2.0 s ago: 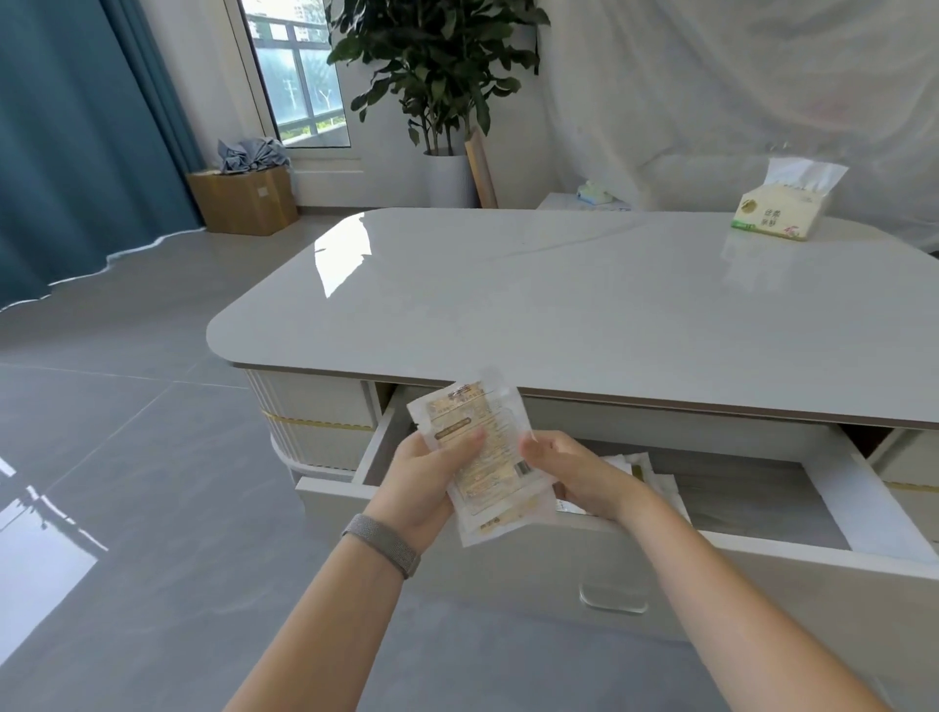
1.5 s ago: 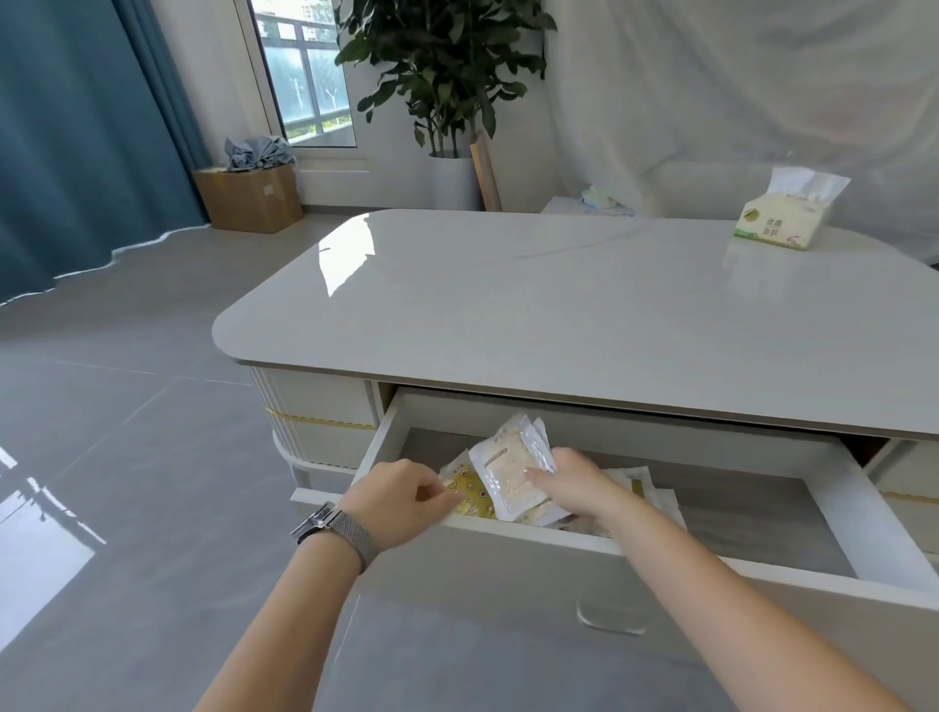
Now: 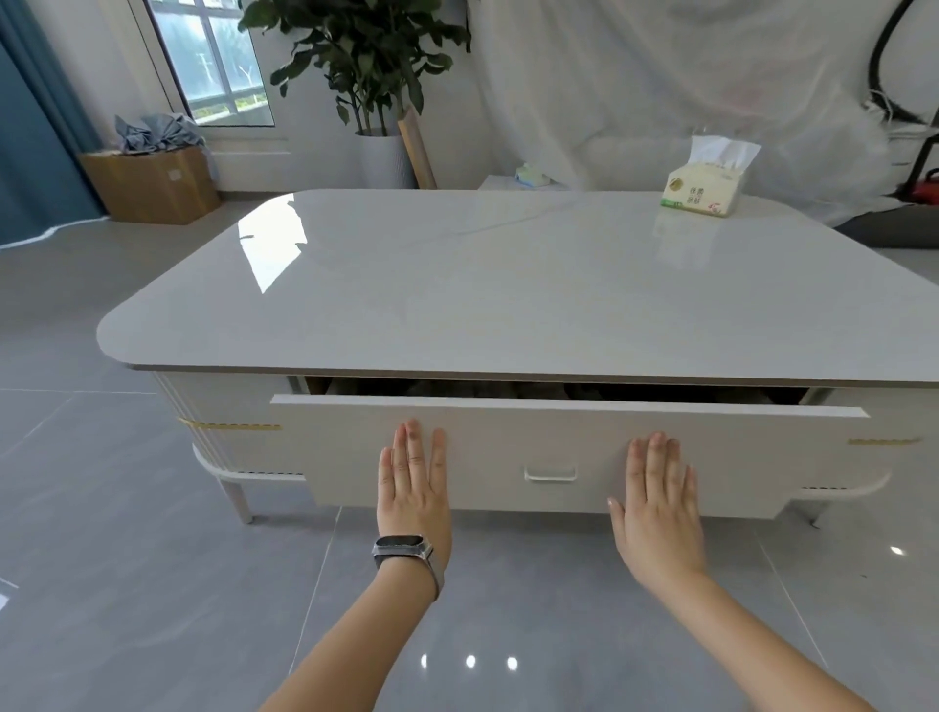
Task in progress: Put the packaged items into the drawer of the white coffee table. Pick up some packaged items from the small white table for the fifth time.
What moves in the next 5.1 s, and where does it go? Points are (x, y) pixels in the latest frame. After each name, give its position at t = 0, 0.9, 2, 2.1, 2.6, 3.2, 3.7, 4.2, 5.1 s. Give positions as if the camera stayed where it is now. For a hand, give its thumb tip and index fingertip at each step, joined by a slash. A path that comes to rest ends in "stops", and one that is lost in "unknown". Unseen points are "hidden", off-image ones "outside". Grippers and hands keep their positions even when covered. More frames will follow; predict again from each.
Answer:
white coffee table drawer: (558, 448) (527, 389) hidden hidden hidden hidden hidden hidden hidden
left hand: (418, 490)/(423, 426) (363, 458)/(365, 423) unknown
right hand: (613, 486)/(644, 442) (545, 399)/(536, 389) unknown

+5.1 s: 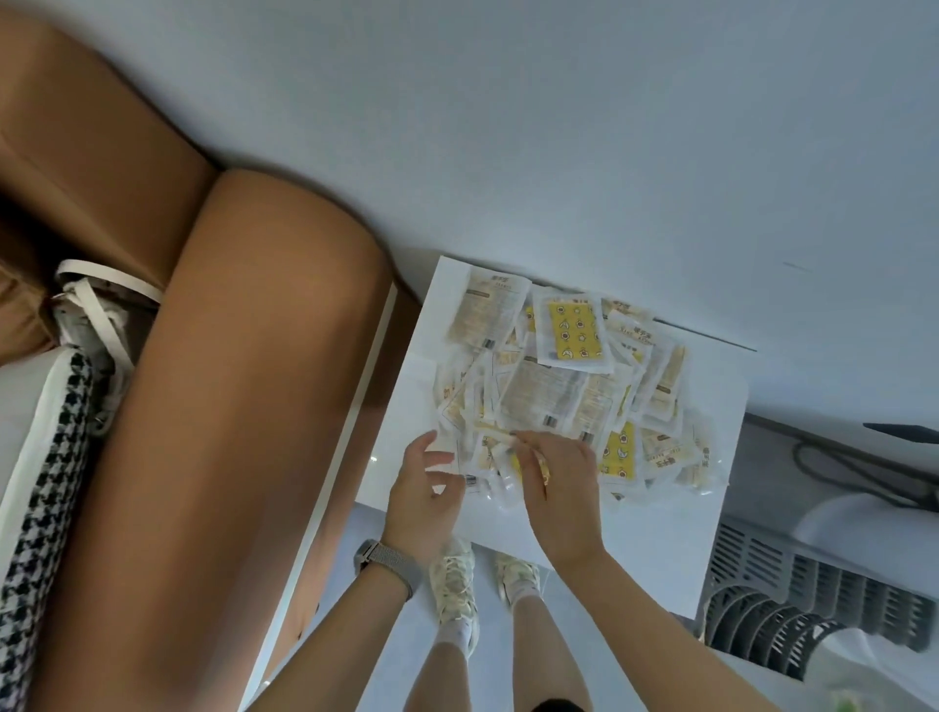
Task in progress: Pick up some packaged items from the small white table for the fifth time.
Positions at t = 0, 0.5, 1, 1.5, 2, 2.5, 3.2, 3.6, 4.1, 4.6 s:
stack of yellow and white packets: (514, 452) (468, 434) (435, 455) (502, 432) (435, 433) (427, 427) (457, 432) (467, 446) (455, 445) (395, 445)
stack of yellow and white packets: (572, 330) (572, 330) (572, 330) (572, 330) (570, 328) (577, 333) (645, 368) (558, 417) (557, 410) (573, 412)
left hand: (460, 472)/(443, 430) (473, 424)/(465, 409) (439, 446)/(453, 434) (472, 399)/(491, 416) (445, 419)/(443, 406) (437, 409)/(437, 397) (468, 413)/(467, 402) (477, 430)/(476, 419) (466, 430)/(463, 419) (409, 423)/(410, 410)
right hand: (524, 438)/(512, 450) (524, 386)/(568, 374) (501, 400)/(555, 376) (521, 435)/(501, 456) (562, 316)/(600, 303) (549, 329)/(589, 320) (642, 358)/(640, 373) (551, 402)/(585, 409) (544, 394)/(564, 391) (559, 393)/(572, 365)

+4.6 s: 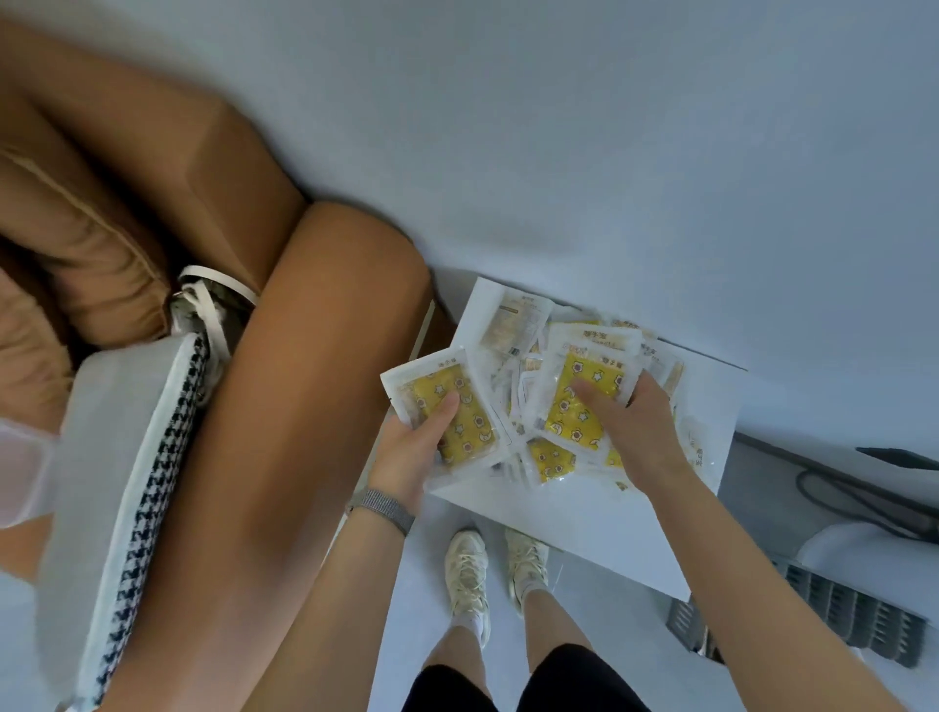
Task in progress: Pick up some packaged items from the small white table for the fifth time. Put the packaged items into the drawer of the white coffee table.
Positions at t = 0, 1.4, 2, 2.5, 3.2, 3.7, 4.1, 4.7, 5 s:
stack of yellow and white packets: (446, 415) hidden hidden outside outside outside outside outside outside
stack of yellow and white packets: (584, 396) hidden hidden outside outside outside outside outside outside

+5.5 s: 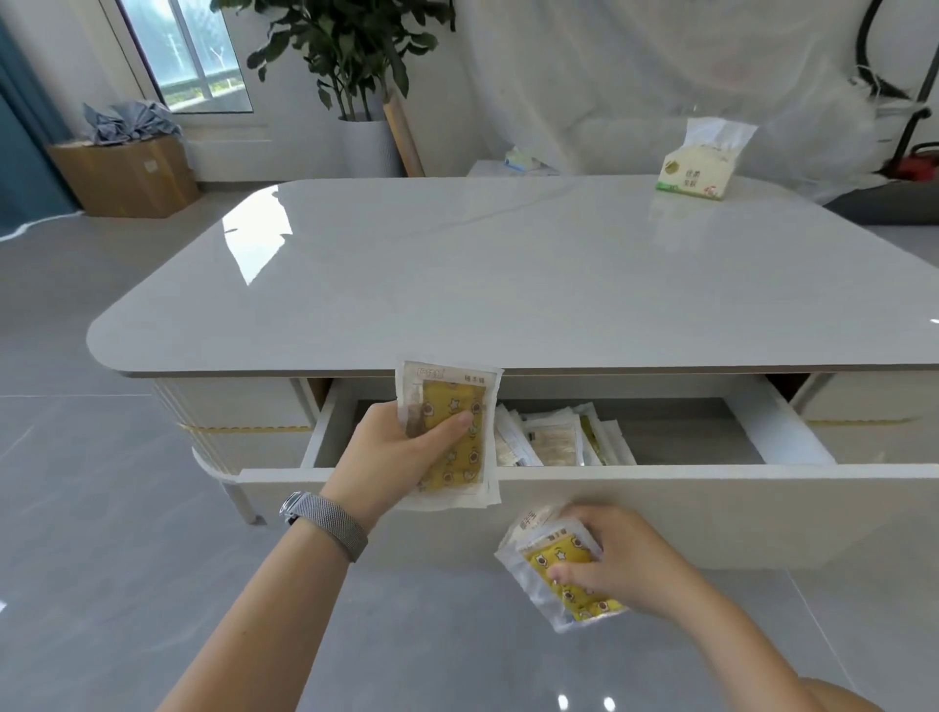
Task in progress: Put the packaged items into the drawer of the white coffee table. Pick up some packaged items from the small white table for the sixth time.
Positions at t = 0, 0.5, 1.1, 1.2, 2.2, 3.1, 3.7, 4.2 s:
white coffee table drawer: (594, 484) (577, 487) (577, 487) (577, 487) (577, 487) (560, 457) (547, 423) (549, 385)
stack of yellow and white packets: (449, 435) (395, 420) (402, 423) (399, 422) (553, 437) (548, 408) hidden hidden
stack of yellow and white packets: (563, 571) (617, 420) (628, 447) (623, 448) hidden hidden hidden hidden
left hand: (466, 411)/(469, 405) (405, 387)/(408, 386) (408, 390)/(412, 387) (404, 388)/(408, 384) (453, 467)/(433, 450) (454, 471)/(436, 407) (407, 451)/(403, 370) (410, 376)/(423, 338)
right hand: (549, 572)/(547, 553) (601, 405)/(595, 391) (626, 441)/(641, 391) (629, 447)/(644, 407) (532, 442)/(559, 452) (582, 456)/(602, 411) (595, 420)/(595, 370) (601, 392)/(583, 370)

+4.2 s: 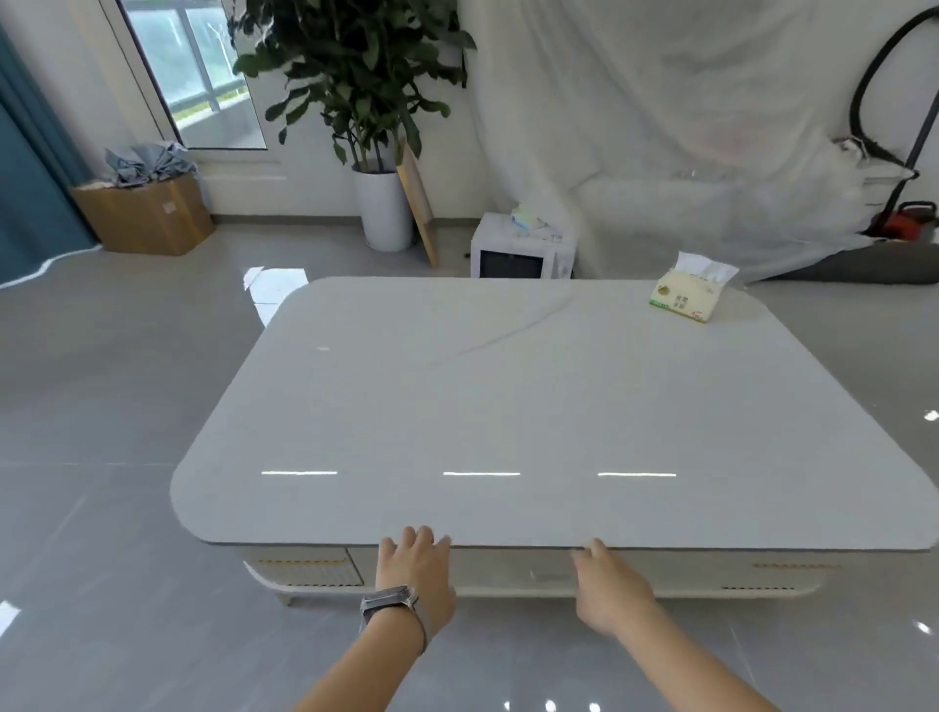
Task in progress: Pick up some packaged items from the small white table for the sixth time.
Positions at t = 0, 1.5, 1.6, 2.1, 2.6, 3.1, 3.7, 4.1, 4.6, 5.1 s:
right hand: (591, 587)/(578, 551) outside unknown

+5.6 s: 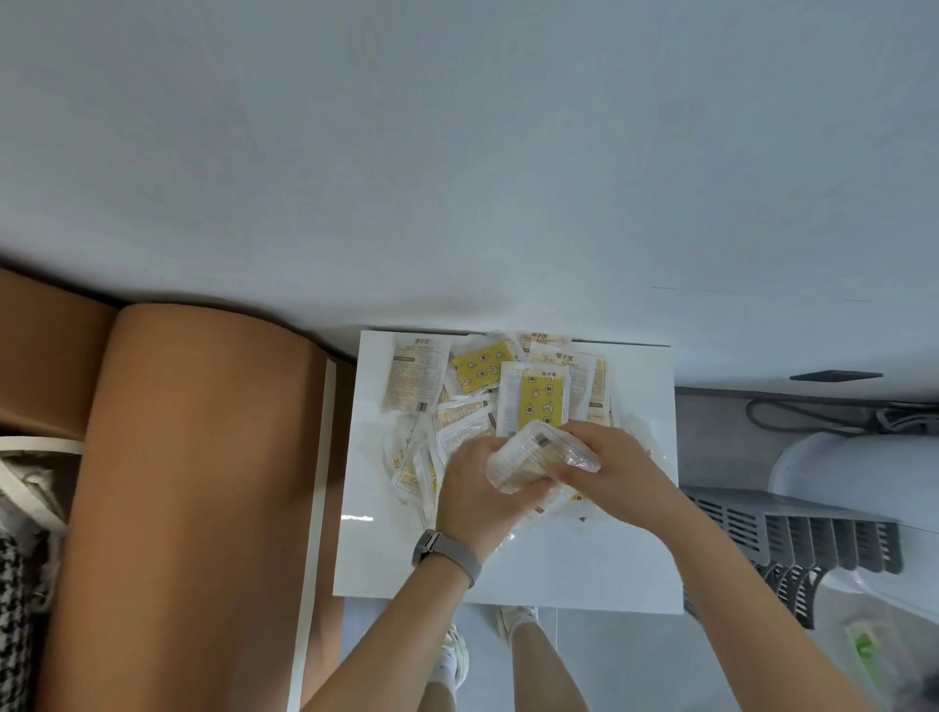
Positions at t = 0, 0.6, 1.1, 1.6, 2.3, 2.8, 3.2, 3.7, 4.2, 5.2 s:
stack of yellow and white packets: (540, 457) (467, 462) (462, 447) (462, 473) (454, 478) (426, 482) (412, 483) (412, 479) (394, 484) hidden
stack of yellow and white packets: (555, 483) (555, 483) (555, 483) (549, 455) (553, 471) (516, 387) (515, 375) (514, 361) (544, 397) hidden
left hand: (560, 477)/(524, 444) (470, 448)/(473, 446) (462, 442)/(466, 437) (467, 456)/(460, 443) (460, 460)/(444, 444) (430, 468)/(422, 458) (418, 467)/(411, 459) (418, 463)/(411, 455) (403, 470)/(395, 457) unknown
right hand: (545, 464)/(538, 448) (513, 412)/(584, 374) (535, 395)/(538, 391) (508, 450)/(521, 428) (546, 487)/(604, 418) (524, 378)/(517, 376) unknown

